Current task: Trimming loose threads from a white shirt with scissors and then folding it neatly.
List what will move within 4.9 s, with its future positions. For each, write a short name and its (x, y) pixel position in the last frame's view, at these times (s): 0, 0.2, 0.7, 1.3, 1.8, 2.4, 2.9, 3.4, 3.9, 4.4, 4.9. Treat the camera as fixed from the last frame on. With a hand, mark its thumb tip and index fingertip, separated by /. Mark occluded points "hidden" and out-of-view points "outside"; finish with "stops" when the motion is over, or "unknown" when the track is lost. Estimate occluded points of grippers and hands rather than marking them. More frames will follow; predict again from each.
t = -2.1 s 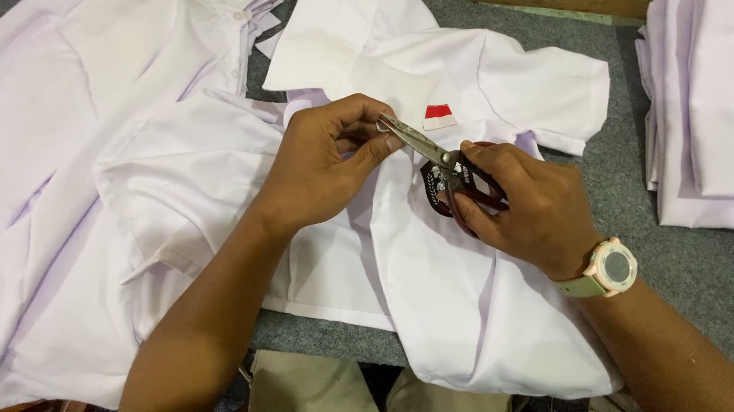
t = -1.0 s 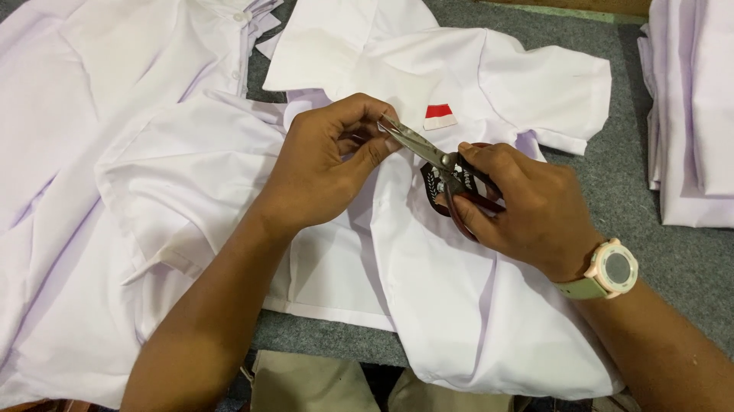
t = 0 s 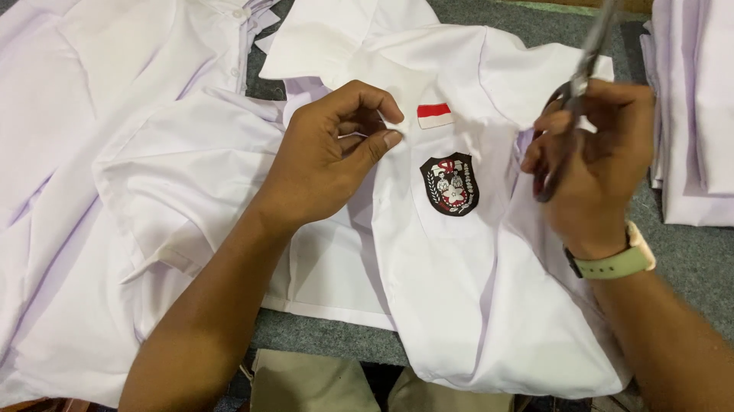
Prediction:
red-handled metal scissors: (577, 89) (667, 63) (624, 77) (476, 174) (457, 180) (489, 151) (491, 140) (490, 142) (462, 181) (458, 184) (454, 184)
left hand: (396, 134)/(397, 123) (390, 130)/(394, 115) (393, 142)/(384, 58) (391, 149)/(384, 51) (386, 141)/(378, 46) (401, 175)/(406, 75) (385, 192)/(426, 90) (375, 189)/(431, 117) (386, 157)/(407, 83) (378, 139)/(396, 72) (370, 130)/(393, 71)
right hand: (547, 113)/(583, 100) (673, 76)/(609, 96) (609, 94)/(616, 80) (468, 213)/(494, 152) (463, 211)/(473, 158) (476, 193)/(510, 132) (479, 183)/(508, 126) (479, 188)/(508, 129) (466, 211)/(475, 163) (472, 209)/(472, 168) (471, 209)/(472, 172)

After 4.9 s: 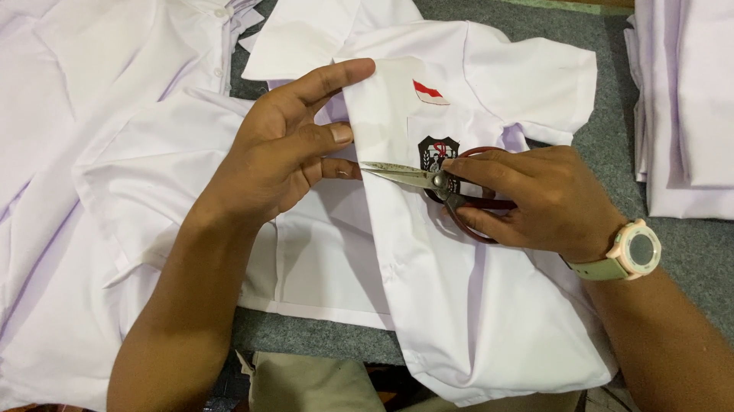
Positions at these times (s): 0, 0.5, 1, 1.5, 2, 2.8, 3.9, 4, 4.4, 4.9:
red-handled metal scissors: (438, 181) (439, 178) (440, 178) (446, 172) (447, 167) (436, 181) (416, 184) (414, 184) (409, 185) (403, 187)
left hand: (349, 129)/(372, 68) (356, 141)/(373, 70) (380, 181)/(394, 139) (376, 170)/(381, 151) (370, 157)/(378, 155) (345, 159)/(354, 165) (361, 167)/(366, 178) (364, 168)/(368, 176) stops
right hand: (456, 206)/(456, 169) (455, 208)/(455, 165) (457, 205)/(458, 165) (462, 201)/(463, 159) (462, 196)/(463, 154) (460, 210)/(450, 168) (438, 203)/(436, 170) (433, 203)/(432, 171) (427, 206)/(427, 173) (422, 205)/(420, 175)

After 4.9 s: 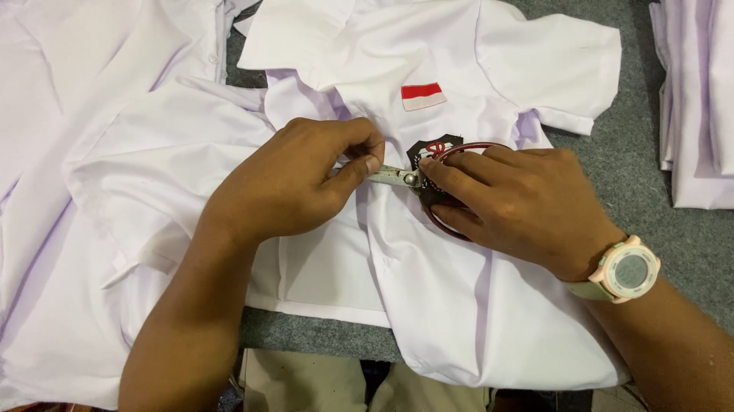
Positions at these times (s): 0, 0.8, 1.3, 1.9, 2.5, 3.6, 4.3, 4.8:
red-handled metal scissors: (411, 179) (456, 144) (469, 132) (492, 124) (486, 156) (502, 115) (474, 140) (487, 117)
white shirt with crest and flag patch: (409, 206) (406, 211) (412, 208) (420, 192) (429, 187) (439, 190) stops
left hand: (372, 162)/(371, 170) (356, 295)/(366, 302) (397, 184)/(374, 125) (401, 164)/(399, 108) (409, 189)/(400, 96) (432, 196)/(422, 108) (431, 197)/(431, 115) (427, 196)/(429, 115)
right hand: (431, 198)/(430, 166) (474, 170)/(476, 133) (482, 160)/(490, 118) (478, 169)/(512, 110) (440, 215)/(496, 143) (450, 182)/(507, 114) (437, 200)/(488, 128) (444, 187)/(491, 117)

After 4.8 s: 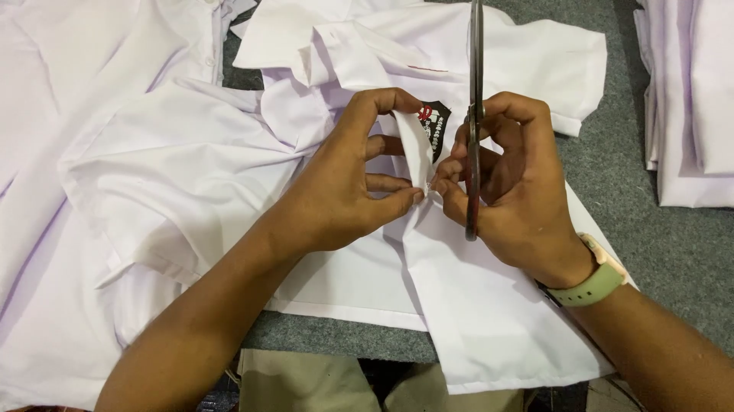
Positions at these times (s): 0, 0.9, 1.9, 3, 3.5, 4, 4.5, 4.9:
red-handled metal scissors: (476, 114) (474, 116) (490, 107) (469, 118) (469, 118) (476, 120) (507, 135) (517, 174)
left hand: (419, 191)/(421, 112) (437, 200)/(442, 132) (426, 186)/(425, 186) (419, 208)/(420, 206) (435, 207)/(431, 200) (433, 201)/(435, 201) (421, 179)/(426, 172) (409, 168)/(417, 164)
right hand: (436, 183)/(480, 114) (438, 193)/(480, 117) (444, 180)/(486, 109) (431, 197)/(464, 119) (433, 202)/(461, 121) (435, 195)/(473, 119) (494, 179)/(505, 120) (531, 226)/(508, 161)

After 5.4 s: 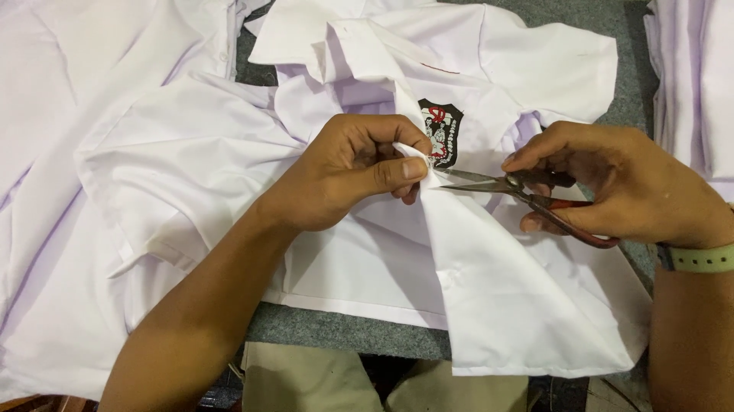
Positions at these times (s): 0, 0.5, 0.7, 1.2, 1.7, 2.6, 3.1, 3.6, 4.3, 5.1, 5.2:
red-handled metal scissors: (510, 184) (503, 186) (500, 190) (496, 186) (501, 174) (491, 203) (492, 203) (492, 201) (488, 204) (484, 225) (484, 227)
white shirt with crest and flag patch: (438, 195) (437, 198) (437, 205) (434, 204) (439, 196) (439, 221) (442, 222) (442, 221) (440, 224) (438, 205) (439, 206)
left hand: (423, 169)/(432, 168) (418, 166)/(437, 168) (421, 166)/(434, 175) (423, 165)/(425, 180) (428, 185)/(440, 150) (427, 217)/(428, 205) (421, 205)/(426, 208) (423, 201)/(431, 204) (417, 201)/(428, 204) (421, 222)/(423, 231) (420, 223)/(418, 236)
right hand: (529, 227)/(506, 169) (521, 219)/(499, 167) (532, 213)/(497, 168) (508, 216)/(501, 162) (517, 197)/(499, 151) (520, 226)/(480, 190) (516, 225)/(486, 185) (517, 222)/(484, 176) (505, 231)/(486, 180) (503, 283)/(466, 212) (507, 287)/(464, 219)

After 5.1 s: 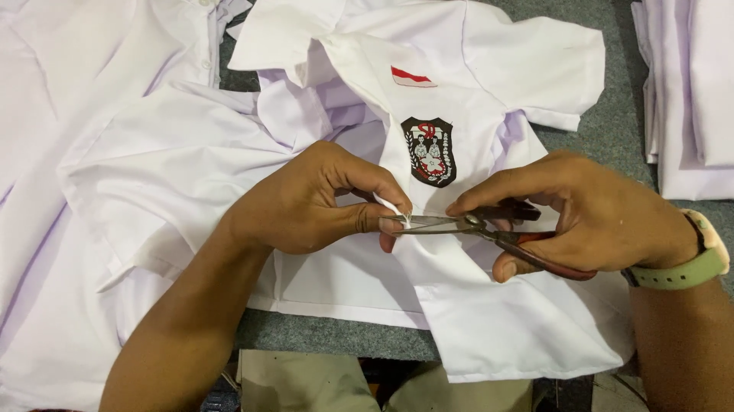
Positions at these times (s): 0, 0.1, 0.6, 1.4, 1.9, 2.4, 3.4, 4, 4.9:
red-handled metal scissors: (471, 224) (470, 226) (472, 228) (477, 225) (479, 227) (476, 225) (496, 190) (510, 155) (497, 150)
left hand: (404, 224)/(408, 233) (403, 225)/(403, 238) (408, 222)/(406, 229) (408, 212)/(407, 200) (408, 208)/(410, 203) (407, 208)/(407, 200) (412, 225)/(418, 193) (416, 218)/(427, 182) (406, 180)/(414, 177)
right hand: (492, 282)/(453, 212) (495, 286)/(450, 219) (493, 293)/(439, 222) (499, 289)/(443, 217) (497, 297)/(444, 219) (492, 297)/(445, 218) (496, 262)/(461, 198) (473, 221)/(503, 144) (469, 207)/(495, 141)

